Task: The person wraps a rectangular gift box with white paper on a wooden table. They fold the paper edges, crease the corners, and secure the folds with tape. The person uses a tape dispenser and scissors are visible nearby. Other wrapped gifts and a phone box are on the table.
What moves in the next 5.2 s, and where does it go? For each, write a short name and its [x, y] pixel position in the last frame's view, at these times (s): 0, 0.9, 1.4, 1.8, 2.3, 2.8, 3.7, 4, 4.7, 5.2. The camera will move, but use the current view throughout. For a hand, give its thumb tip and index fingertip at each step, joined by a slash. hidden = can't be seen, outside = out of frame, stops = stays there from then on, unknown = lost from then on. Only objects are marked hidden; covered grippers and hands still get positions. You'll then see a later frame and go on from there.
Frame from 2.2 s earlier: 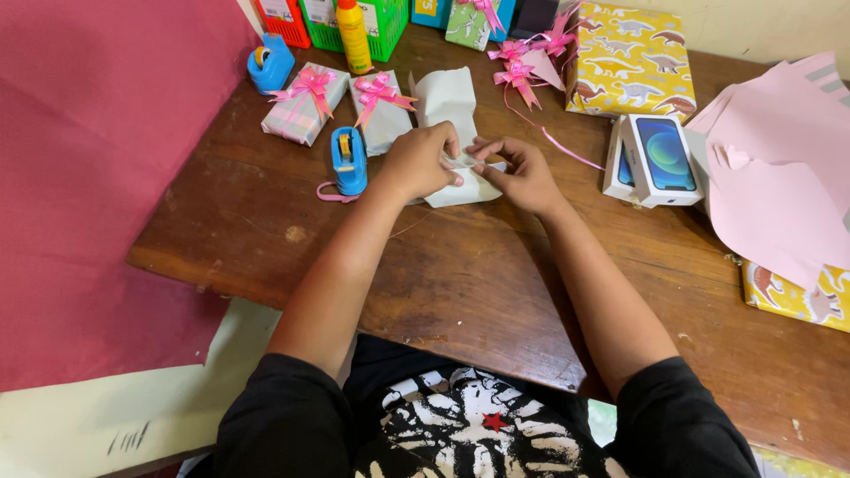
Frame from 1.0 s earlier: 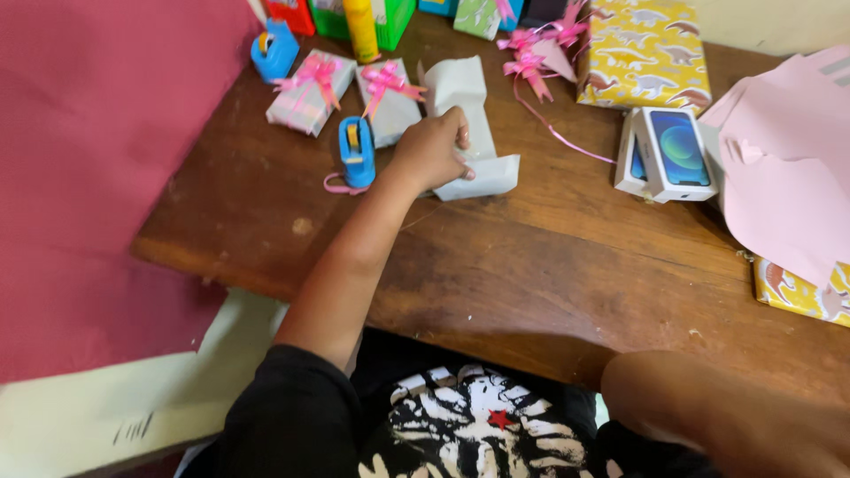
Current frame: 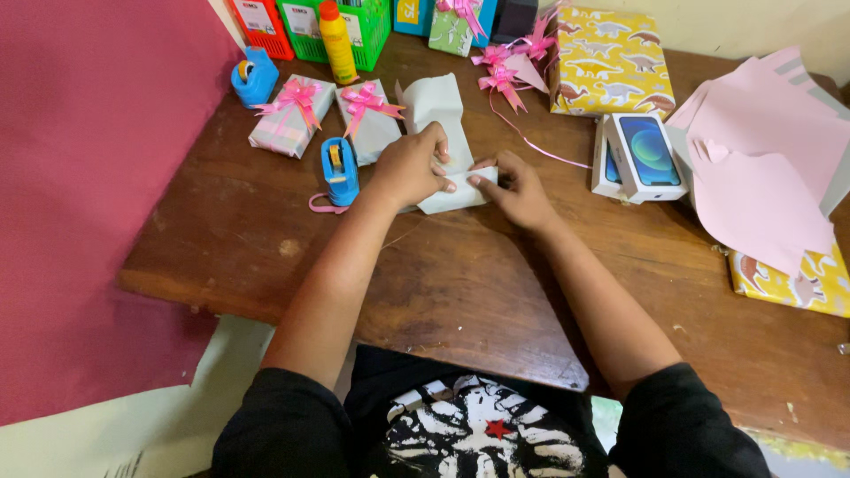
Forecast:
left hand: [453, 193]/[439, 153] [446, 185]/[434, 150] [449, 200]/[446, 190] [446, 223]/[442, 217] [452, 217]/[445, 214] [456, 187]/[450, 187] [455, 201]/[453, 199] [454, 187]/[450, 188] [448, 190]/[442, 189] [447, 219]/[450, 215]
right hand: [476, 182]/[477, 173] [467, 187]/[477, 175] [472, 191]/[460, 184] [470, 190]/[460, 184] [464, 209]/[460, 184] [466, 209]/[460, 180] [461, 194]/[459, 181] [468, 197]/[459, 181] [469, 187]/[460, 181] [468, 204]/[460, 183]

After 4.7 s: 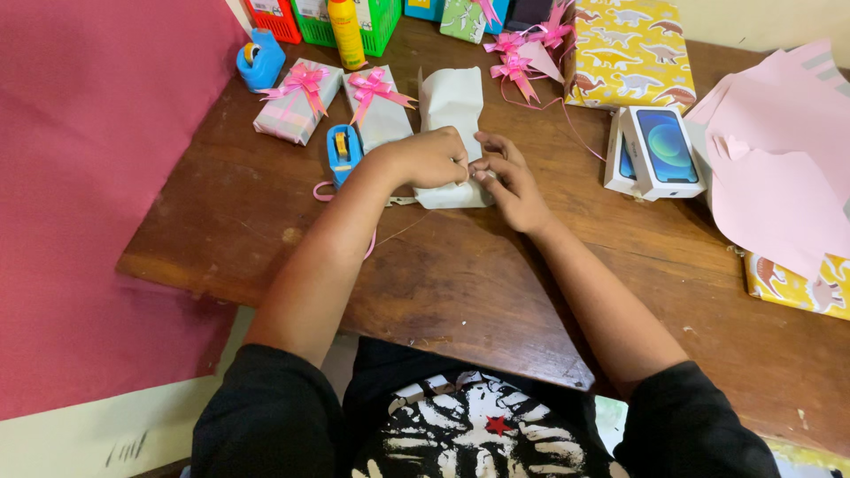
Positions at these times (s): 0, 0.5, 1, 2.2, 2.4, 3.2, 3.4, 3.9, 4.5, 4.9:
left hand: [459, 181]/[453, 179] [457, 211]/[460, 207] [457, 212]/[453, 207] [459, 159]/[454, 157] [458, 157]/[454, 157] [458, 166]/[447, 164] [459, 160]/[451, 159] [464, 175]/[459, 174] [468, 188]/[467, 182] [471, 174]/[462, 172]
right hand: [481, 178]/[471, 171] [479, 196]/[471, 173] [470, 185]/[469, 173] [461, 187]/[472, 164] [459, 187]/[473, 161] [460, 190]/[467, 167] [466, 190]/[469, 168] stops

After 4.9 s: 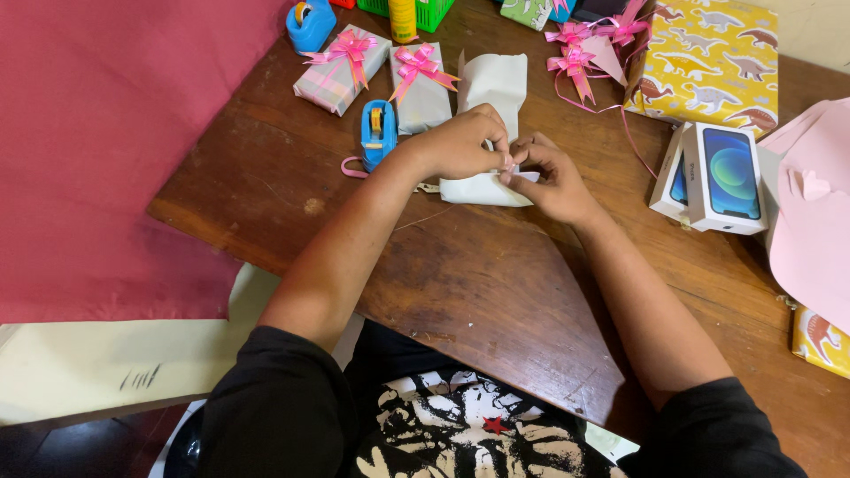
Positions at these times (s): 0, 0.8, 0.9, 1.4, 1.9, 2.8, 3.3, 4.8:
left hand: [507, 167]/[498, 164] [514, 164]/[506, 151] [513, 157]/[505, 144] [500, 187]/[495, 174] [494, 181]/[498, 173] [488, 187]/[486, 157] [494, 144]/[491, 133] [494, 164]/[495, 165]
right hand: [505, 180]/[507, 172] [507, 179]/[513, 178] [505, 190]/[514, 179] [505, 180]/[502, 168] [507, 199]/[503, 172] [499, 185]/[500, 168] [499, 185]/[511, 165] [496, 184]/[530, 135]

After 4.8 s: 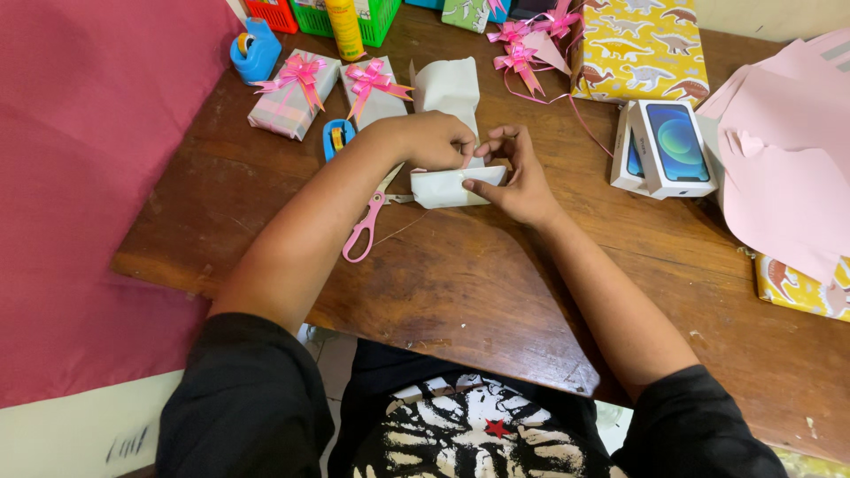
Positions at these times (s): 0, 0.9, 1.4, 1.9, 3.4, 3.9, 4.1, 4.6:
left hand: [461, 167]/[462, 167] [457, 158]/[468, 137] [455, 152]/[474, 123] [479, 156]/[470, 122] [457, 160]/[445, 115] [463, 155]/[445, 125] [463, 157]/[447, 132] [445, 142]/[444, 133]
right hand: [466, 185]/[491, 134] [467, 184]/[484, 150] [468, 186]/[463, 173] [468, 195]/[465, 167] [461, 198]/[470, 174] [465, 196]/[476, 171] stops

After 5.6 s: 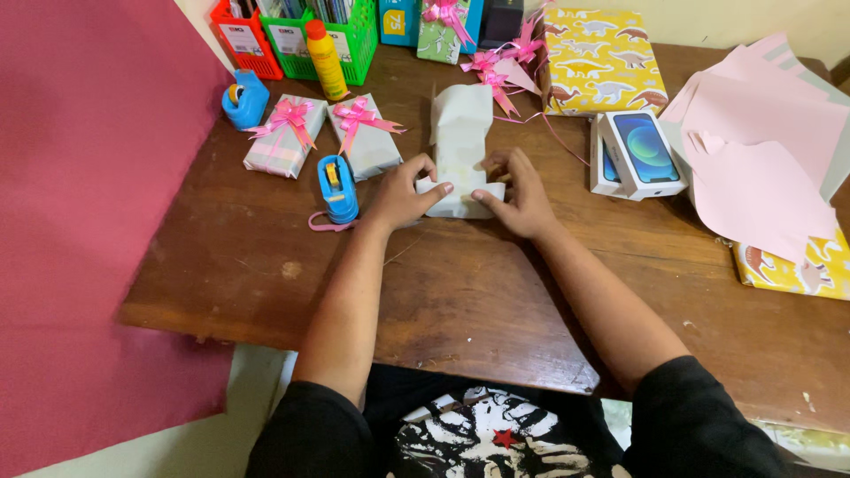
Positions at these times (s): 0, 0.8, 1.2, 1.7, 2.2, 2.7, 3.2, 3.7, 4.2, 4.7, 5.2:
gift box partly wrapped in white paper: [460, 155] [466, 157] [472, 145] stops
left hand: [450, 189]/[427, 182] [451, 191]/[445, 197] [448, 171]/[441, 176] [440, 166]/[440, 170] [439, 168]/[428, 159] [444, 174]/[438, 164] [455, 182]/[440, 179] [445, 173]/[441, 172] [442, 175]/[431, 164] [439, 173]/[435, 183] [435, 169]/[435, 186]
right hand: [474, 193]/[488, 167] [506, 172]/[507, 176] [504, 169]/[502, 165] [517, 160]/[519, 151] [466, 203]/[463, 181] [473, 198]/[468, 180] [511, 167]/[507, 156] [511, 169]/[507, 169] [510, 168]/[517, 163] [514, 166]/[518, 160] [500, 172]/[523, 169]

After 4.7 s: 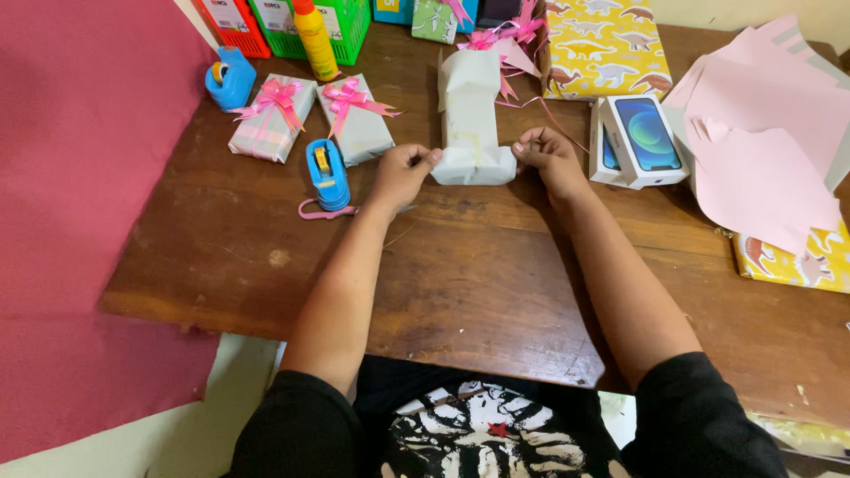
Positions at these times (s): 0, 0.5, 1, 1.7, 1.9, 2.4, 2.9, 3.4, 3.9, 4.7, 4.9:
gift box partly wrapped in white paper: [470, 119] [472, 119] [471, 117] [462, 117] [461, 118] [472, 115] [472, 117] [471, 114] [459, 119] [441, 113] [436, 108]
left hand: [439, 153]/[435, 163] [435, 149]/[435, 167] [436, 145]/[439, 167] [439, 152]/[437, 168] [438, 154]/[433, 159] [447, 159]/[440, 152] [441, 158]/[437, 157] [441, 157]/[438, 158] [437, 161]/[430, 165] [451, 157]/[451, 144] [473, 170]/[479, 139]
right hand: [517, 147]/[521, 141] [503, 153]/[526, 151] [472, 176]/[469, 156] [467, 181]/[453, 149] [467, 181]/[451, 151] [471, 177]/[459, 145] [513, 136]/[513, 160] [506, 145]/[516, 142] [510, 140]/[519, 144] [490, 157]/[492, 151] [502, 160]/[507, 123]

